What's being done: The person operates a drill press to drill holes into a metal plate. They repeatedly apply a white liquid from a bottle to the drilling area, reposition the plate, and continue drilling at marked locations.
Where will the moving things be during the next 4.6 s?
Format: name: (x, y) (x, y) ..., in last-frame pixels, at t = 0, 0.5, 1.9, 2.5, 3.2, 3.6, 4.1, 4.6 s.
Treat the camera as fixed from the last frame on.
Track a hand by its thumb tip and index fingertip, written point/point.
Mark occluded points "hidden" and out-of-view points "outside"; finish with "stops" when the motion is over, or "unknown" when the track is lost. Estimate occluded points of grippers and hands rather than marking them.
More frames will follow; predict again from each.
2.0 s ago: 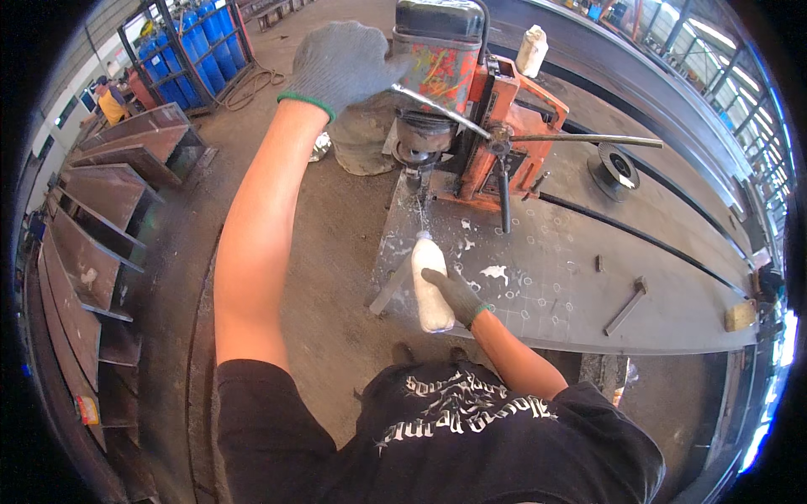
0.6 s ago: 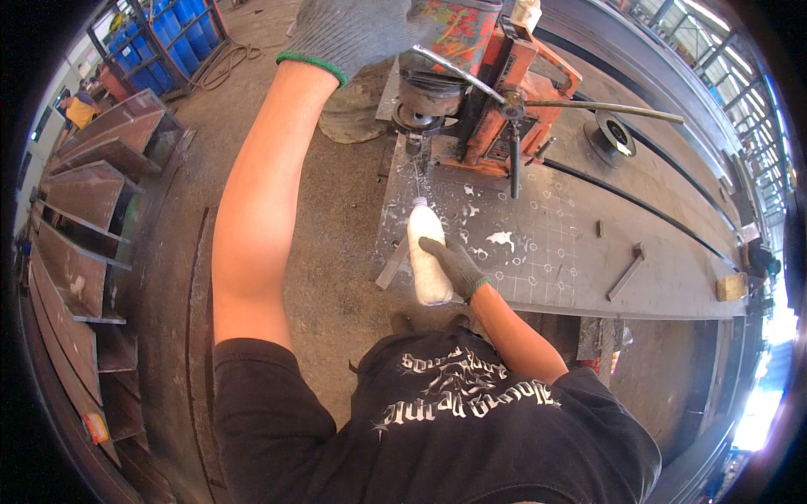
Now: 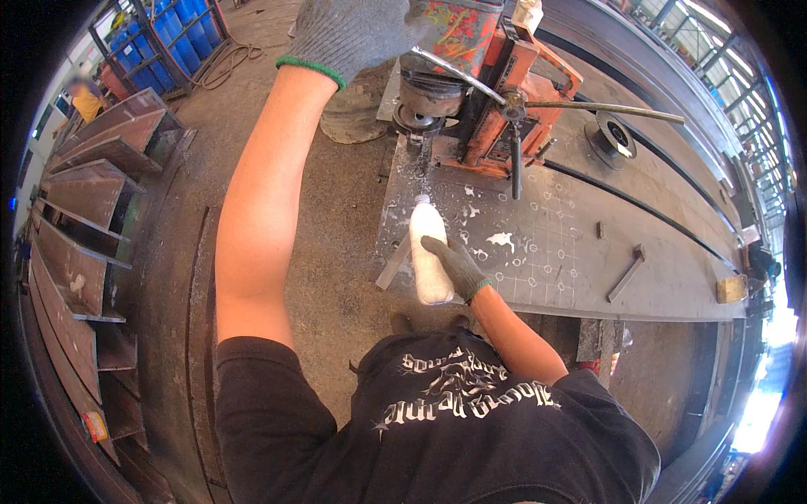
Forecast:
left hand: (421, 18)/(367, 28) (413, 21)/(366, 28) (413, 25)/(365, 33) (404, 23)/(361, 38) (406, 25)/(362, 40) (405, 28)/(362, 25) (331, 39)/(372, 8) (370, 29)/(325, 45)

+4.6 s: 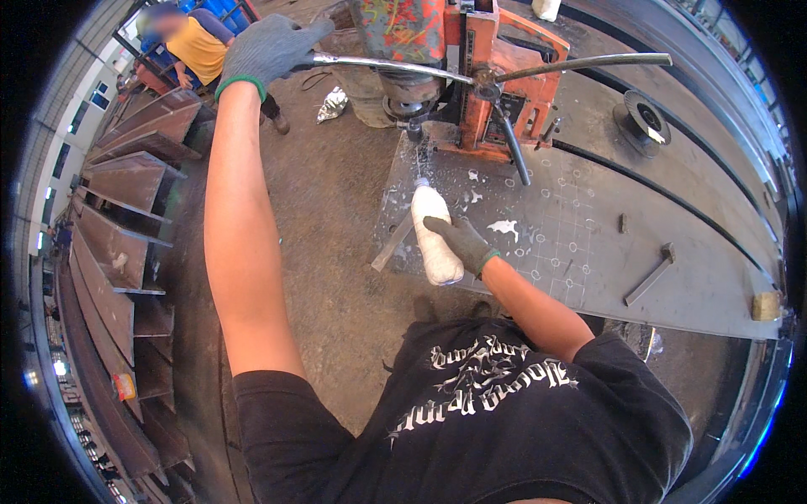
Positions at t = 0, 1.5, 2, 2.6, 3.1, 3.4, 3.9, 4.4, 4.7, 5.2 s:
left hand: (325, 32)/(295, 51) (317, 41)/(288, 65) (318, 38)/(290, 76) (321, 43)/(292, 74) (321, 42)/(293, 78) (320, 44)/(291, 80) (316, 46)/(292, 79) (320, 49)/(296, 85) stops

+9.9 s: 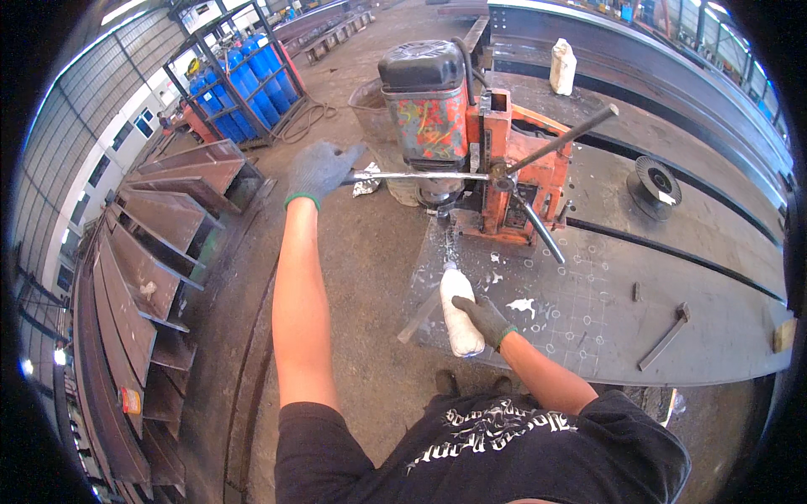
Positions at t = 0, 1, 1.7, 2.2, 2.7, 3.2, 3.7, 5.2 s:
three-spoke drill press feed handle: (501, 178) (501, 181) (503, 178) (502, 177) (501, 177) (502, 176) (481, 169) (498, 179)
left hand: (361, 150)/(338, 173) (357, 155)/(338, 179) (359, 151)/(344, 175) (357, 154)/(340, 178) (357, 155)/(340, 178) (351, 166)/(343, 168) (347, 150)/(335, 167) (356, 161)/(342, 181)

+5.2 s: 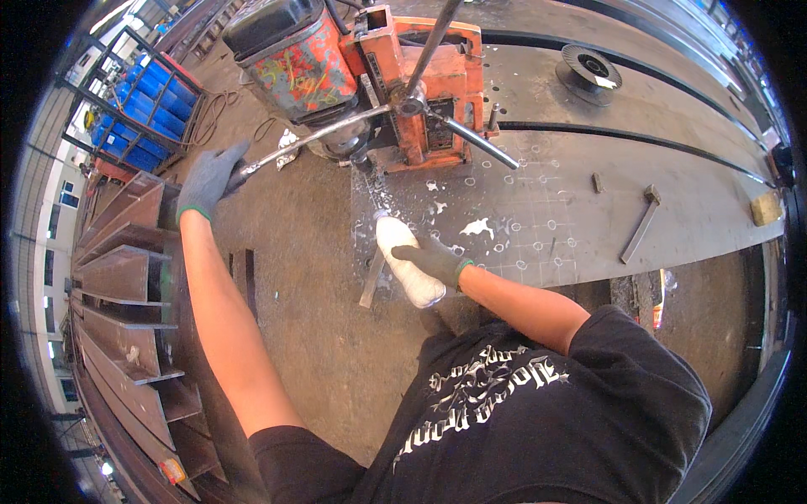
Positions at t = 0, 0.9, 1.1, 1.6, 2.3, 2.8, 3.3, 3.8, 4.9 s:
left hand: (243, 145)/(239, 172) (245, 143)/(238, 176) (244, 151)/(243, 163) (246, 143)/(240, 181) (248, 145)/(241, 183) (247, 146)/(241, 184) (248, 147)/(243, 185) (250, 148)/(242, 188) (252, 159)/(253, 158)
right hand: (396, 250)/(402, 253) (396, 250)/(401, 250) (396, 249)/(403, 246) (397, 250)/(402, 249) (396, 248)/(402, 249) (397, 249)/(402, 246) (397, 247)/(401, 248) (398, 248)/(401, 246) (425, 215)/(411, 183)

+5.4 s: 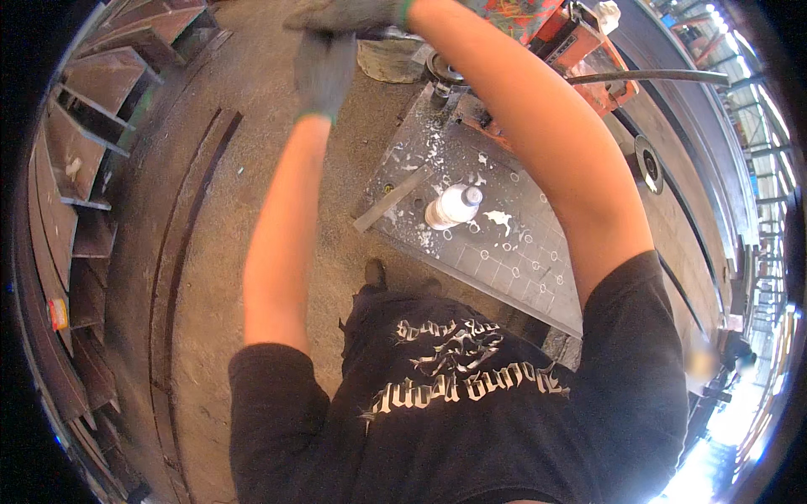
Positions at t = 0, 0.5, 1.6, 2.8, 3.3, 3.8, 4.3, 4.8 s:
plastic bottle of white liquid: (453, 207) (453, 207) (440, 185) (436, 184) (434, 184) (435, 187) (449, 201) (463, 217)
left hand: (364, 34)/(347, 18) (469, 231)/(456, 186) (450, 171)/(454, 183) (449, 168)/(455, 181) (448, 170)/(454, 182) (451, 174)/(455, 184) (470, 212)/(453, 181) (463, 244)/(460, 201)
right hand: (305, 14)/outside (317, 38)/(323, 35) (324, 34)/(331, 35) (323, 44)/(334, 35) (320, 52)/(332, 41) (325, 54)/(334, 46) (335, 68)/(341, 60) (762, 174)/(743, 155)

